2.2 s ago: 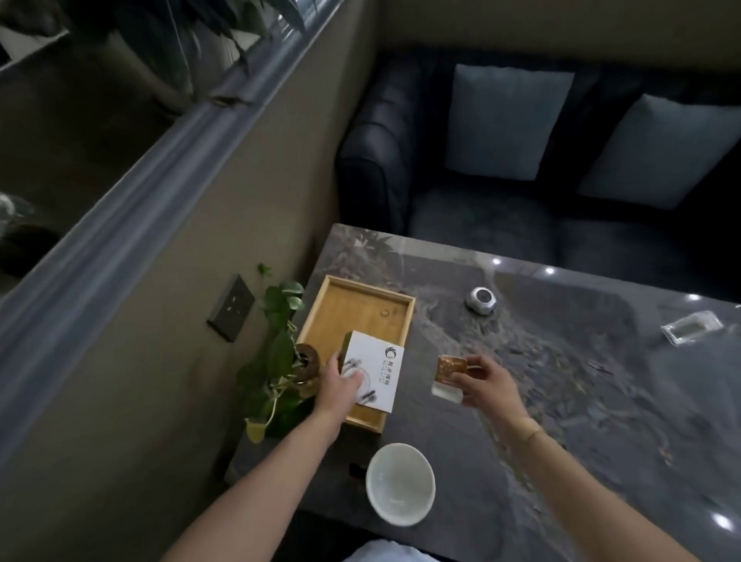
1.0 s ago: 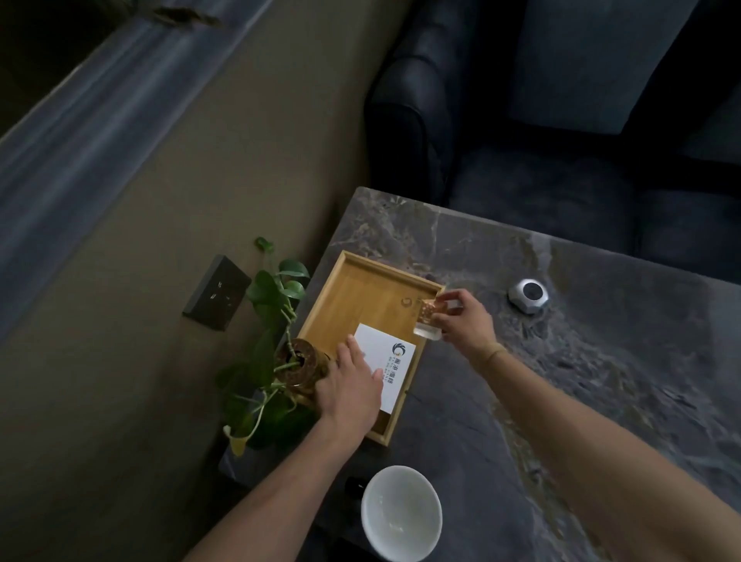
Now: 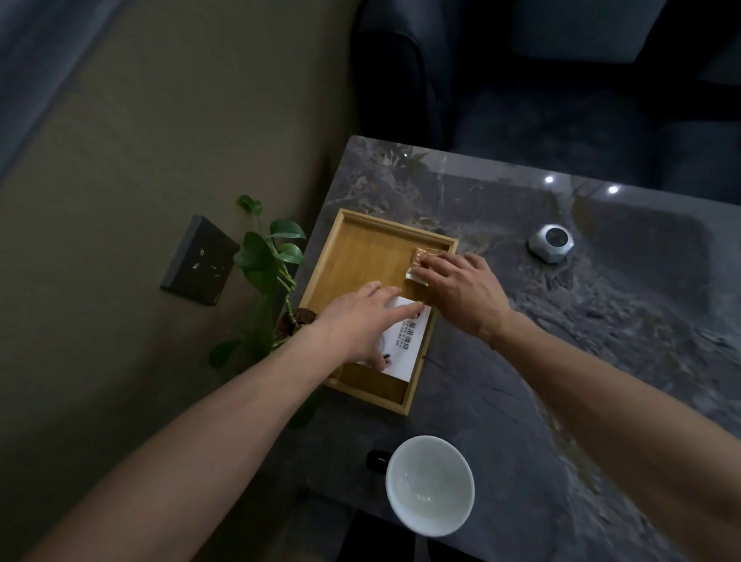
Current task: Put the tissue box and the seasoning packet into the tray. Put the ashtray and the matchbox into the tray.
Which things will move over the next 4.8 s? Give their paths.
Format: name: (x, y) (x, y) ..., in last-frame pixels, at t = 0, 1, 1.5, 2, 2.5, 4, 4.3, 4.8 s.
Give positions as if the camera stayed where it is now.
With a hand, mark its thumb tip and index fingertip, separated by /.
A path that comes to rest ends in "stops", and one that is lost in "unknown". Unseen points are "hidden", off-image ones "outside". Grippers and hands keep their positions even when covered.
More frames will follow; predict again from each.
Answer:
white printed tissue box: (399, 340) (395, 360) (395, 357) (396, 358) (397, 358) (363, 343) stops
left hand: (386, 363)/(421, 297) (380, 383)/(416, 317) (378, 382)/(414, 316) (378, 382)/(413, 317) (378, 381)/(414, 317) (643, 422)/(621, 374) (670, 411)/(630, 368) (599, 304)/(564, 271)
right hand: (425, 294)/(414, 267) (435, 285)/(420, 258) (428, 291)/(419, 258) (433, 288)/(421, 260) (429, 292)/(421, 258) outside outside outside

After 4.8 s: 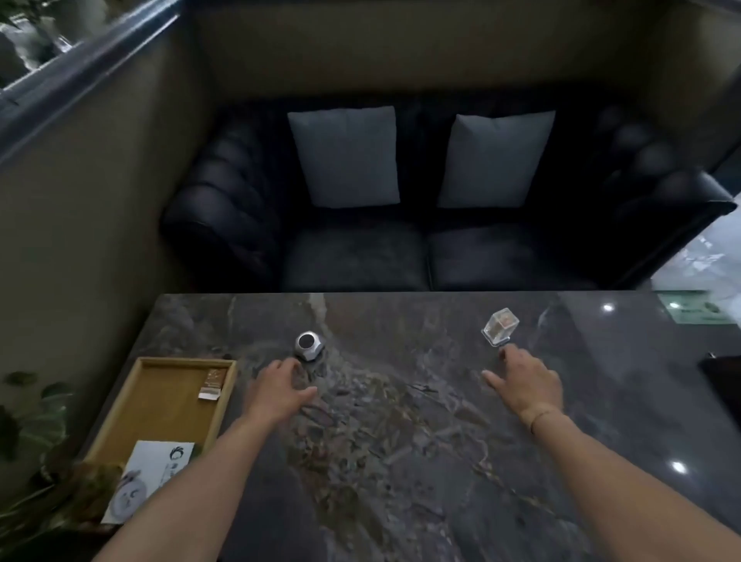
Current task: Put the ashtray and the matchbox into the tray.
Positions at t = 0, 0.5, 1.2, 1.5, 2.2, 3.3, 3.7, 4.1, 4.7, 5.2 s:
silver faceted ashtray with black top: (308, 345) (309, 346) (309, 345) (309, 346) (311, 355) (300, 369) (235, 390) (151, 401) (130, 391) (139, 394)
clear plastic box of sticks: (500, 327) (500, 327) (502, 327) (500, 329) (491, 346) (446, 326) (365, 332) (249, 352) (172, 364) (164, 380)
left hand: (318, 387)/(301, 367) (321, 363)/(298, 339) (322, 356)/(297, 341) (323, 355)/(298, 342) (323, 364)/(298, 350) (317, 378)/(286, 366) (253, 398)/(219, 383) (167, 412)/(138, 401) (145, 398)/(114, 388) (151, 399)/(121, 387)
right hand: (484, 370)/(502, 360) (488, 356)/(526, 340) (486, 340)/(506, 340) (488, 343)/(507, 342) (480, 364)/(498, 355) (431, 349)/(445, 350) (352, 361)/(366, 356) (235, 381)/(250, 377) (163, 392)/(175, 385) (165, 399)/(180, 384)

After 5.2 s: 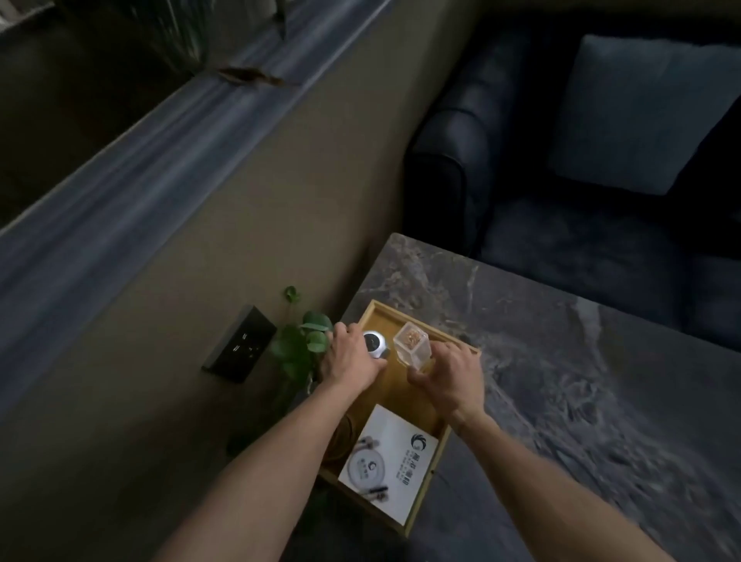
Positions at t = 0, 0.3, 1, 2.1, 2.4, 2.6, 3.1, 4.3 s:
silver faceted ashtray with black top: (374, 344) (380, 343) (379, 344) (379, 334) (382, 328) stops
left hand: (386, 356)/(357, 328) (392, 355)/(361, 324) (393, 361)/(365, 316) (391, 377)/(381, 331) (390, 368)/(383, 324) (389, 369)/(384, 323) (386, 372)/(383, 323) (379, 368)/(383, 321)
right hand: (407, 366)/(419, 353) (402, 365)/(417, 345) (402, 369)/(424, 334) (416, 390)/(408, 337) (421, 377)/(412, 327) (425, 379)/(413, 331) (428, 387)/(413, 334) (414, 384)/(412, 349)

